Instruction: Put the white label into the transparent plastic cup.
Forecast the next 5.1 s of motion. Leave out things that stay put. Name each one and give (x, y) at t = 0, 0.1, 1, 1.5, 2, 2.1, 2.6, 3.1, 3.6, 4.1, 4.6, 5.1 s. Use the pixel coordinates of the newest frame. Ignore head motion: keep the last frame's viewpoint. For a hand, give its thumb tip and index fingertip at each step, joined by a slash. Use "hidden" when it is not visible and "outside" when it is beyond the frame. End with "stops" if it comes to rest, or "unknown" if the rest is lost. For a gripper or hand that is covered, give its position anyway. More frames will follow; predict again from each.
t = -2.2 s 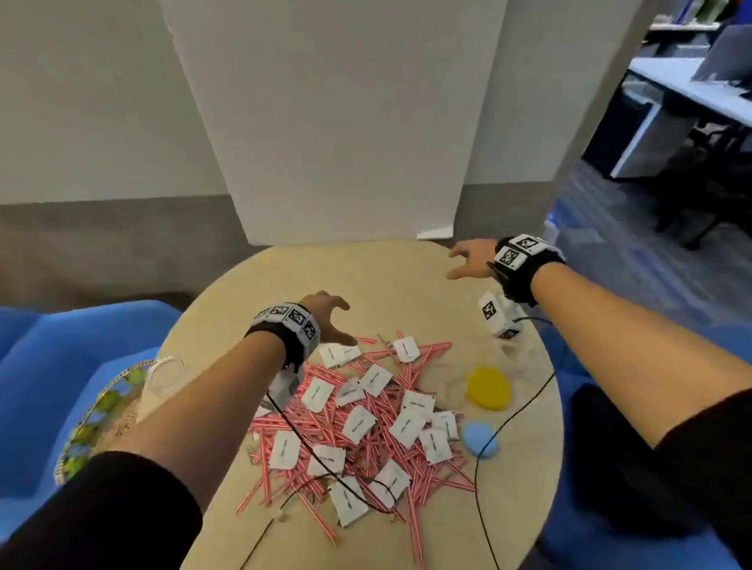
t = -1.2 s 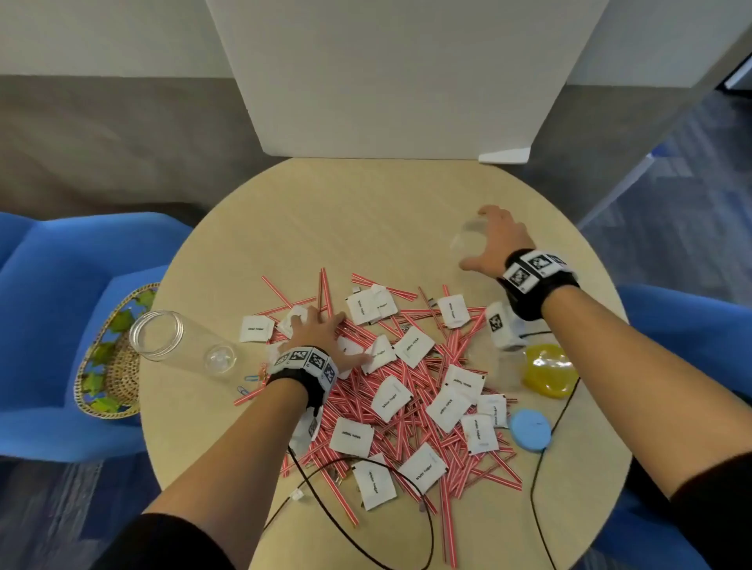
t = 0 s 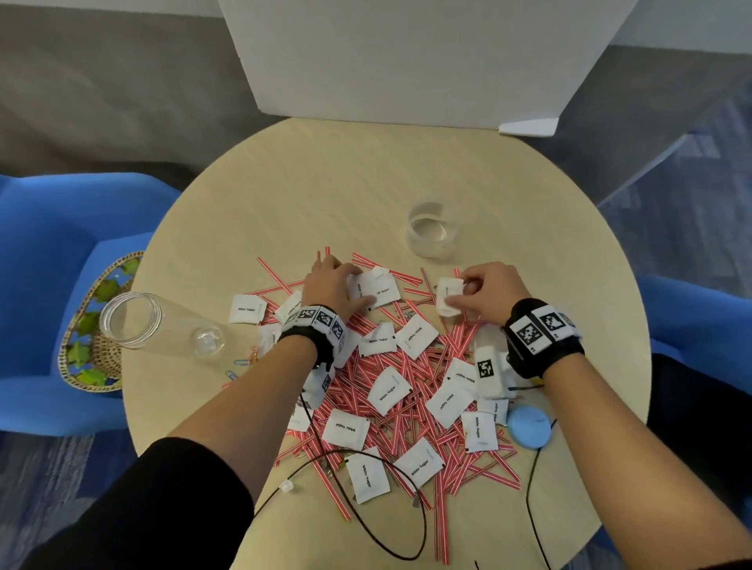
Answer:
white label: (376, 287) (375, 287) (379, 292) (383, 303) (360, 305) (363, 293) (388, 231) (430, 219) (424, 237) hidden hidden hidden
white label: (449, 296) (430, 309) (431, 336) (464, 379) (458, 385) (457, 383) (480, 347) (502, 243) (463, 211) (420, 233) (418, 242) (426, 238)
white label: (462, 376) (462, 376) (462, 376) (462, 376) (470, 370) (471, 368) (480, 361) hidden hidden hidden hidden hidden
white label: (347, 346) (347, 346) (347, 346) (347, 346) (347, 346) (347, 346) (347, 346) (347, 346) (347, 346) (347, 346) (340, 336) (370, 343)
left hand: (375, 298)/(357, 273) (371, 299)/(353, 275) (390, 299)/(380, 272) (388, 306)/(377, 288) (375, 295)/(360, 283) (372, 280)/(361, 274) (385, 227)/(377, 209) (435, 218)/(417, 206) (426, 211)/(426, 213) (371, 313)/(361, 309) (349, 337)/(339, 321) (395, 342)/(378, 334)
right hand: (449, 301)/(452, 288) (431, 316)/(434, 308) (436, 344)/(432, 310) (464, 378)/(469, 369) (462, 386)/(461, 358) (459, 384)/(457, 361) (480, 352)/(483, 313) (513, 244)/(507, 219) (476, 210)/(469, 191) (428, 217)/(413, 215) (429, 225)/(427, 230) (441, 224)/(446, 229)

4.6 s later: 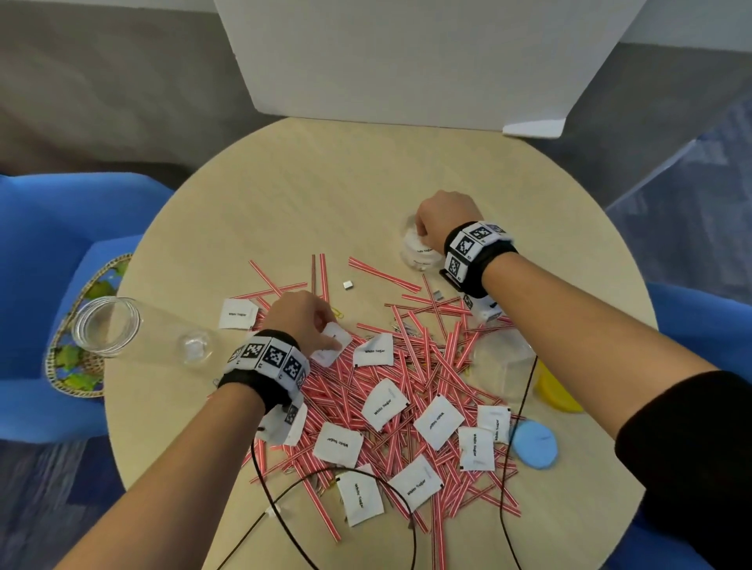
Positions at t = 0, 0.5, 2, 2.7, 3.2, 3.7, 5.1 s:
white label: (333, 343) (363, 351) (392, 425) (346, 465) (332, 461) (327, 460) (360, 211)
white label: (374, 350) (374, 350) (390, 418) hidden hidden hidden hidden
white label: (384, 403) (384, 403) (384, 426) hidden hidden hidden hidden
white label: (493, 422) (493, 422) (489, 421) (468, 465) (435, 474) (438, 474) (420, 235)
white label: (476, 448) (476, 448) (475, 444) (467, 474) hidden hidden hidden
white label: (438, 422) (438, 422) (438, 422) (438, 422) (428, 462) (431, 467) hidden
left hand: (343, 343)/(333, 327) (390, 350)/(373, 341) (408, 420)/(388, 420) (367, 454)/(341, 450) (347, 455)/(333, 440) (340, 446)/(330, 443) (364, 198)/(351, 191)
right hand: (428, 227)/(426, 232) (440, 225)/(446, 231) (487, 442)/(496, 418) (459, 477)/(455, 440) (431, 485)/(425, 452) (438, 480)/(433, 450) (431, 228)/(433, 232)

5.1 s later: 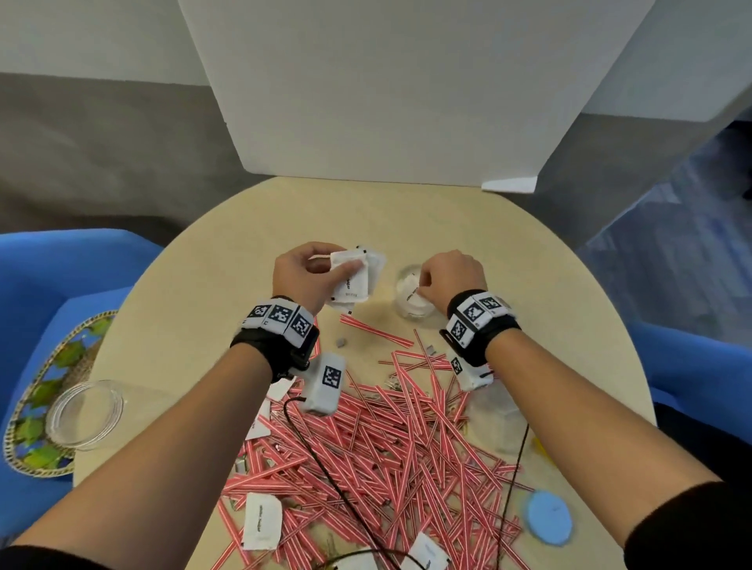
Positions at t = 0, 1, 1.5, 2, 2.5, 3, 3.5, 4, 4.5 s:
white label: (354, 275) (417, 282) (424, 289) (429, 290) (425, 292) (428, 305) (419, 297) stops
white label: (425, 554) (425, 554) (425, 554) outside (430, 500) (428, 509) (356, 565) (375, 556) (359, 388)
white label: (356, 562) (356, 562) (356, 562) (356, 562) (356, 562) (356, 562) (356, 562) outside hidden
white label: (262, 521) (262, 521) (262, 521) (262, 521) (262, 521) (262, 521) (262, 521) (265, 536) (225, 379)
left hand: (357, 263)/(344, 255) (428, 274)/(416, 261) (428, 286)/(424, 280) (433, 305)/(422, 303) (430, 301)/(422, 300) (432, 302)/(429, 304) (294, 513)/(287, 484) (272, 521)/(258, 516) (248, 380)/(249, 382)
right hand: (422, 285)/(424, 288) (440, 389)/(440, 384) (420, 436)/(425, 420) (430, 560)/(419, 541) (422, 499)/(415, 499) (409, 520)/(408, 512) outside/(331, 565) outside (333, 392)/(347, 376)

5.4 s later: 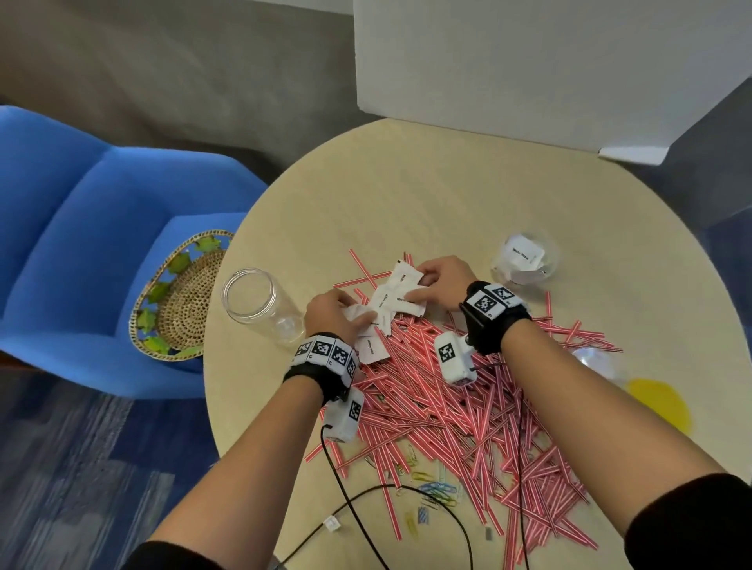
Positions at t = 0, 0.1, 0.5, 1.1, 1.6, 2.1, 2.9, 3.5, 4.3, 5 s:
yellow lid: (659, 405) (659, 405) (659, 405) (659, 405) (659, 405) (659, 405) (659, 405) (659, 405) (659, 405) (639, 399)
white label: (403, 288) (403, 285) (378, 301) (437, 323) (455, 350) (466, 340) (531, 250) (532, 264) hidden hidden
white label: (358, 316) (359, 318) (344, 326) (376, 357) (375, 358) (373, 347) (481, 252) (508, 233) (539, 266) (531, 271)
white label: (371, 347) (371, 347) (371, 347) (381, 375) (381, 378) hidden hidden hidden hidden hidden
left hand: (375, 310)/(352, 302) (375, 314)/(353, 311) (349, 317)/(341, 315) (380, 352)/(366, 359) (380, 360)/(367, 355) (380, 339)/(367, 341) (481, 246)/(475, 224) (501, 225)/(503, 219) (536, 256)/(529, 253) (524, 271)/(515, 265)
right hand: (407, 297)/(410, 283) (405, 293)/(411, 288) (384, 305)/(393, 306) (443, 322)/(451, 323) (461, 351)/(453, 306) (472, 336)/(471, 317) (532, 256)/(532, 223) (545, 246)/(534, 252) (616, 312)/(613, 306) (642, 427)/(650, 383)

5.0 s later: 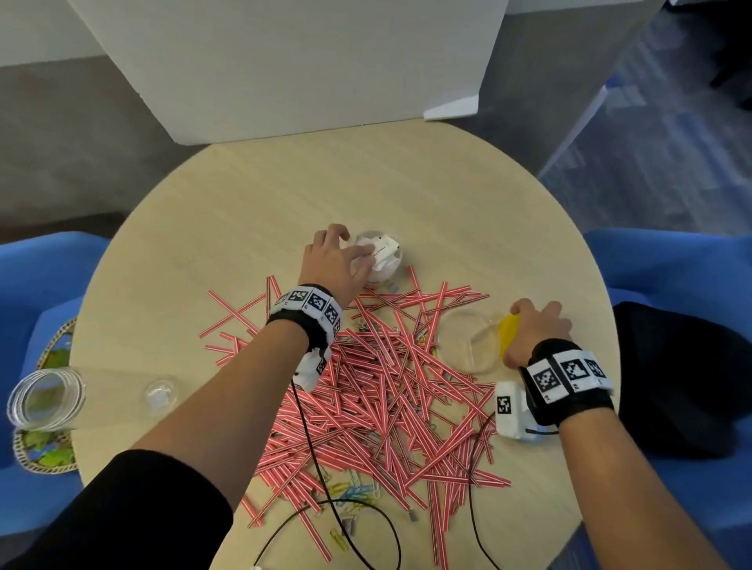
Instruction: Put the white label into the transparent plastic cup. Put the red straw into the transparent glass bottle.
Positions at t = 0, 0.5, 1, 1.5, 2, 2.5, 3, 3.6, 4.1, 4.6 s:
transparent plastic cup: (380, 259) (380, 259) (360, 267) (375, 262) (352, 262) (349, 298) (353, 317) (346, 253) (372, 251) (378, 255)
yellow lid: (509, 335) (481, 265) (373, 255) (400, 246) (382, 252) (380, 289) (379, 307) (363, 234) (369, 231) (378, 234)
left hand: (370, 258)/(367, 252) (344, 269)/(334, 238) (384, 287)/(356, 250) (394, 289)/(374, 245) (367, 293)/(350, 240) (360, 332)/(342, 271) (360, 344)/(353, 284) (365, 282)/(338, 229) (339, 302)/(327, 266) (288, 330)/(302, 312)
right hand: (519, 359)/(517, 316) (466, 298)/(484, 239) (377, 289)/(359, 229) (392, 280)/(384, 223) (364, 267)/(374, 220) (356, 246)/(390, 268) (352, 321)/(359, 270) (344, 250)/(352, 201) (361, 260)/(365, 204) (343, 380)/(352, 335)

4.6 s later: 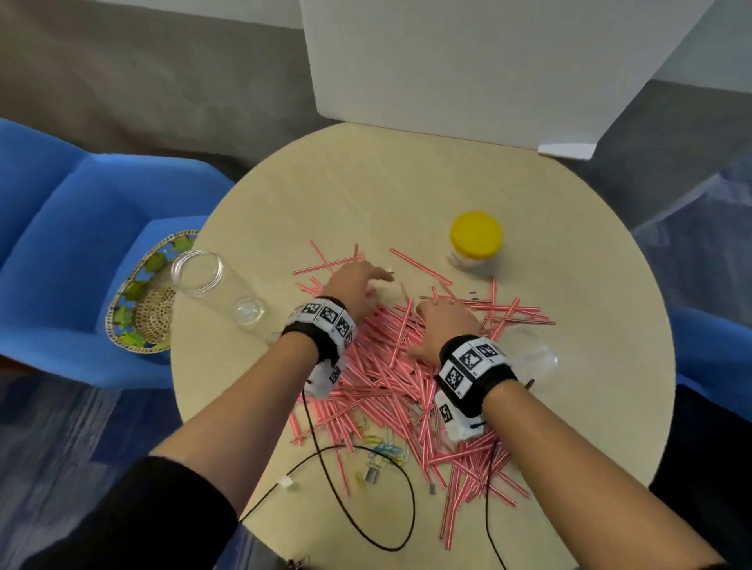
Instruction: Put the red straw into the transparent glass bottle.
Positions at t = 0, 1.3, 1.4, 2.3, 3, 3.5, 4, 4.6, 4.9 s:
transparent glass bottle: (219, 288) (219, 288) (219, 288) (219, 288) (219, 288) (219, 288) (219, 288) (252, 236) (347, 200)
bunch of red straws: hidden (442, 317) (440, 319) (499, 288) (472, 292) (399, 283) (361, 275) (400, 315) (409, 319)
bunch of red straws: hidden hidden hidden (414, 351) (363, 276) (165, 216) (125, 260) (204, 178) (322, 134)
left hand: (374, 290)/(389, 280) (397, 392)/(409, 358) (394, 388)/(410, 355) (417, 354)/(423, 343) (369, 287)/(378, 291) (154, 176)/(180, 225) (214, 315)/(163, 289) (275, 259)/(239, 224) (367, 220)/(326, 186)
right hand: (406, 350)/(422, 315) (438, 332)/(448, 316) (432, 337)/(439, 332) (490, 259)/(492, 290) (460, 287)/(445, 297) (379, 271)/(385, 308) (350, 275)/(351, 305) (391, 354)/(405, 331) (396, 344)/(410, 339)

